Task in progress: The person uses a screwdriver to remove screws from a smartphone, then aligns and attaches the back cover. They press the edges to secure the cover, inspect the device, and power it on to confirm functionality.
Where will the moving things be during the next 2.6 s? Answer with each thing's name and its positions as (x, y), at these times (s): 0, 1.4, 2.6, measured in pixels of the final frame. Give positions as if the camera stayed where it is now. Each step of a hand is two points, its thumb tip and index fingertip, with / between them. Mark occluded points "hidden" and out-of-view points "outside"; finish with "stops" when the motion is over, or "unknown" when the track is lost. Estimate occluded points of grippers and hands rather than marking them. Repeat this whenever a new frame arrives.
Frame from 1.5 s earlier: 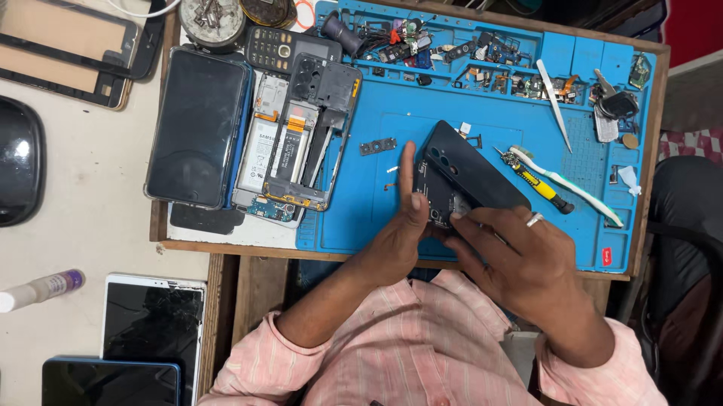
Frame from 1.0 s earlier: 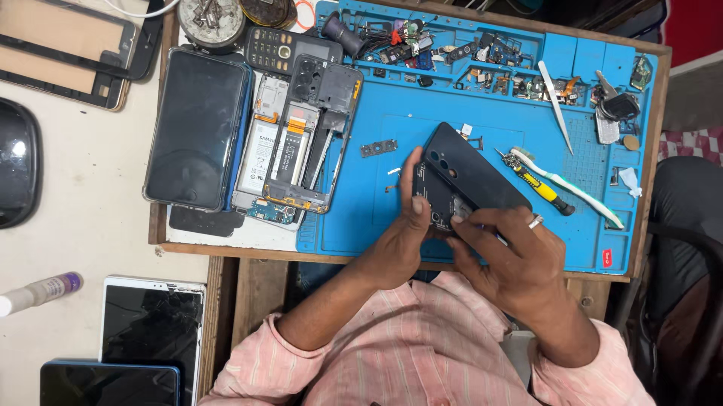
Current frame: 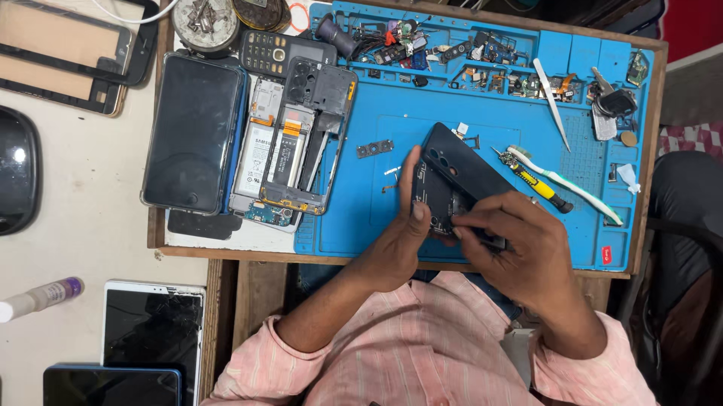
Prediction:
dark phone back cover: (474, 178) (474, 173) (563, 176)
left hand: (416, 208)/(412, 148) (450, 218)/(416, 145) (451, 232)/(426, 153)
right hand: (462, 233)/(460, 216) (466, 238)/(466, 214) (602, 226)/(549, 157)

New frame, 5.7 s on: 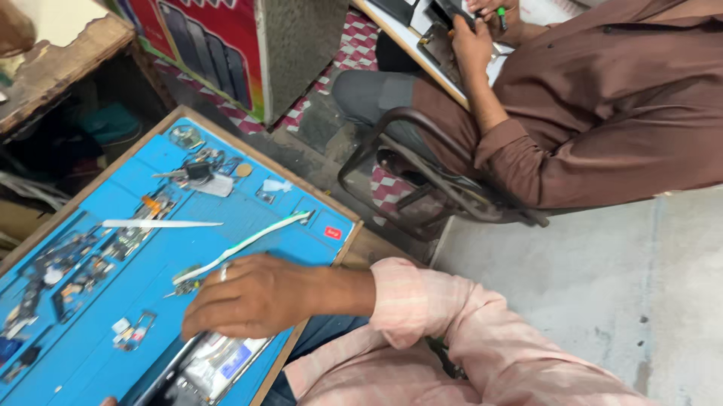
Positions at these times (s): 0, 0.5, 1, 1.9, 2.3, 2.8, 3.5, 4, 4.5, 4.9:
dark phone back cover: (175, 367) (197, 340) (183, 356) (172, 353) (187, 329) (188, 316) (186, 329) (163, 331) (162, 335) (167, 331)
opened smartphone body: (206, 368) (218, 362) (219, 369) (202, 374) (215, 352) (213, 347) (207, 370) (194, 367) (197, 364) (202, 364)
right hand: (215, 331)/(190, 336) (240, 301)/(231, 302) (242, 321)/(225, 322) (229, 346)/(193, 352) (220, 345)/(203, 343) (205, 355)/(195, 348) (215, 366)/(197, 358) (196, 361)/(183, 355) (207, 362)/(192, 360) (214, 367)/(200, 367)

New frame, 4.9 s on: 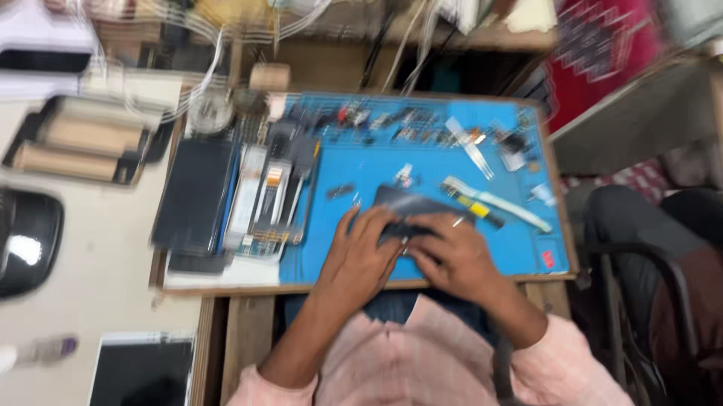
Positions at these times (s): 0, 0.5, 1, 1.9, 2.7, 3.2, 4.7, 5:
dark phone back cover: (420, 208) (425, 215) (425, 212) (421, 211) (419, 215) (425, 219) (425, 238) (425, 239)
opened smartphone body: (404, 244) (402, 247) (405, 244) (403, 245) (400, 247) (424, 239) stops
green and white toothbrush: (497, 203) (497, 203) (497, 203) (497, 203) (497, 203) (476, 196) (508, 186) (508, 186)
left hand: (397, 252)/(397, 242) (395, 254)/(396, 244) (387, 253)/(393, 239) (380, 251)/(384, 237) (380, 251)/(384, 238) (381, 248)/(383, 200) (386, 261)/(393, 212) (385, 269)/(394, 209)
right hand: (411, 253)/(411, 244) (415, 259)/(408, 248) (427, 256)/(410, 245) (427, 252)/(404, 244) (427, 265)/(402, 250) (452, 252)/(452, 220) (461, 283)/(452, 236) (459, 276)/(455, 232)

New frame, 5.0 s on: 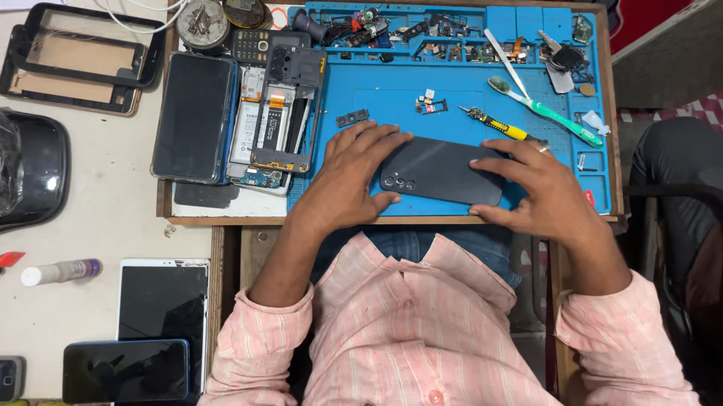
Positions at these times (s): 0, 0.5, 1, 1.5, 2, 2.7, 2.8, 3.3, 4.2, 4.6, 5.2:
dark phone back cover: (442, 170) (451, 185) (462, 202) (448, 184) (441, 187) (441, 188) (442, 189) (440, 196) (447, 196) stops
small black camera lens bracket: (352, 117) (352, 117) (352, 117) (362, 104) (468, 137) (455, 142) (448, 141) hidden hidden hidden hidden
left hand: (394, 202)/(408, 134) (399, 196)/(402, 147) (392, 212)/(404, 186) (384, 204)/(393, 186) (381, 203)/(389, 188) (379, 205)/(388, 190) (378, 206)/(389, 189) (379, 214)/(390, 193) (379, 212)/(392, 192) (378, 212)/(392, 192) (377, 208)/(389, 187)
right hand: (476, 213)/(477, 164) (481, 216)/(494, 187) (417, 126)/(403, 109) (373, 105)/(369, 92) (473, 135)/(464, 128) (468, 136)/(457, 126) (463, 135)/(448, 126) (401, 162)/(387, 165) (411, 186)/(384, 169) (405, 189)/(378, 174) (414, 185)/(391, 170)

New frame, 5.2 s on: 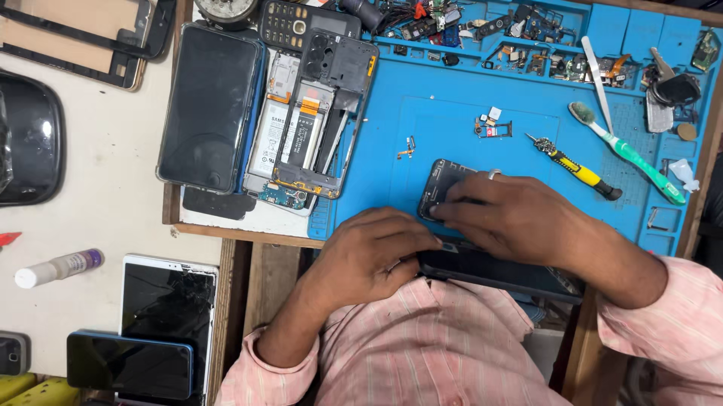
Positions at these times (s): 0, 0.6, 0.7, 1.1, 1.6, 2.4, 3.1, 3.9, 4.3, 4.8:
dark phone back cover: (500, 271) (498, 268) (495, 267) (499, 264) (501, 264) (494, 264) (485, 258) (492, 259) (498, 263) (488, 263)
left hand: (413, 262)/(432, 245) (417, 256)/(429, 241) (416, 254)/(427, 240) (416, 251)/(423, 234) (413, 253)/(422, 237) (412, 252)/(417, 237) (406, 247)/(413, 232) stops
right hand: (458, 231)/(434, 211) (481, 243)/(440, 215) (482, 241)/(441, 216) (486, 239)/(457, 222) (494, 243)/(456, 223) (481, 230)/(445, 213) (460, 221)/(436, 209) (486, 234)/(466, 218) (505, 239)/(465, 223) (506, 241)/(469, 221)

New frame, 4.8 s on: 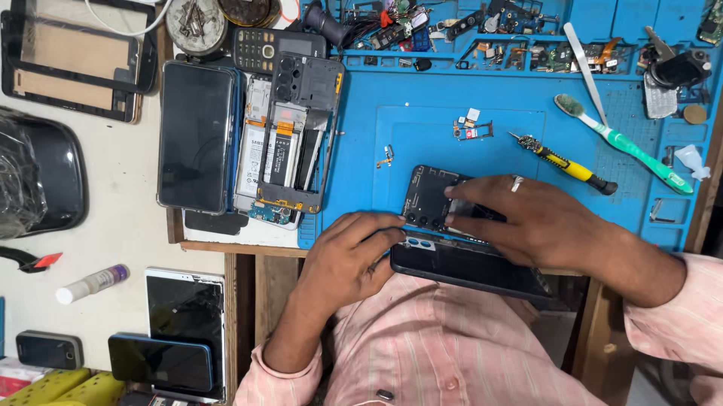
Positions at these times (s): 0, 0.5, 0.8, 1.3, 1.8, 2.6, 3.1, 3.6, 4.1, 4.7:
dark phone back cover: (471, 265) (478, 263) (472, 262) (472, 260) (465, 261) (455, 260) (454, 258) (453, 263) (458, 267) (468, 228)
opened smartphone body: (463, 208) (463, 208) (463, 208) (463, 208) (463, 208) (463, 208) (463, 208) (463, 208) (463, 208) (475, 192)
left hand: (390, 255)/(399, 237) (391, 253)/(398, 234) (390, 253)/(397, 234) (392, 250)/(398, 230) (387, 254)/(393, 234) (381, 251)/(385, 233) (381, 250)/(384, 233) (380, 251)/(384, 235) (385, 257)/(389, 236) (406, 230)/(395, 200)
right hand: (494, 240)/(452, 223) (478, 243)/(451, 224) (489, 236)/(450, 217) (449, 219)/(449, 200) (437, 221)/(444, 205) (434, 228)/(439, 209) (437, 228)/(445, 208) (416, 218)/(430, 198) (403, 218)/(416, 200) (515, 282)/(542, 216)

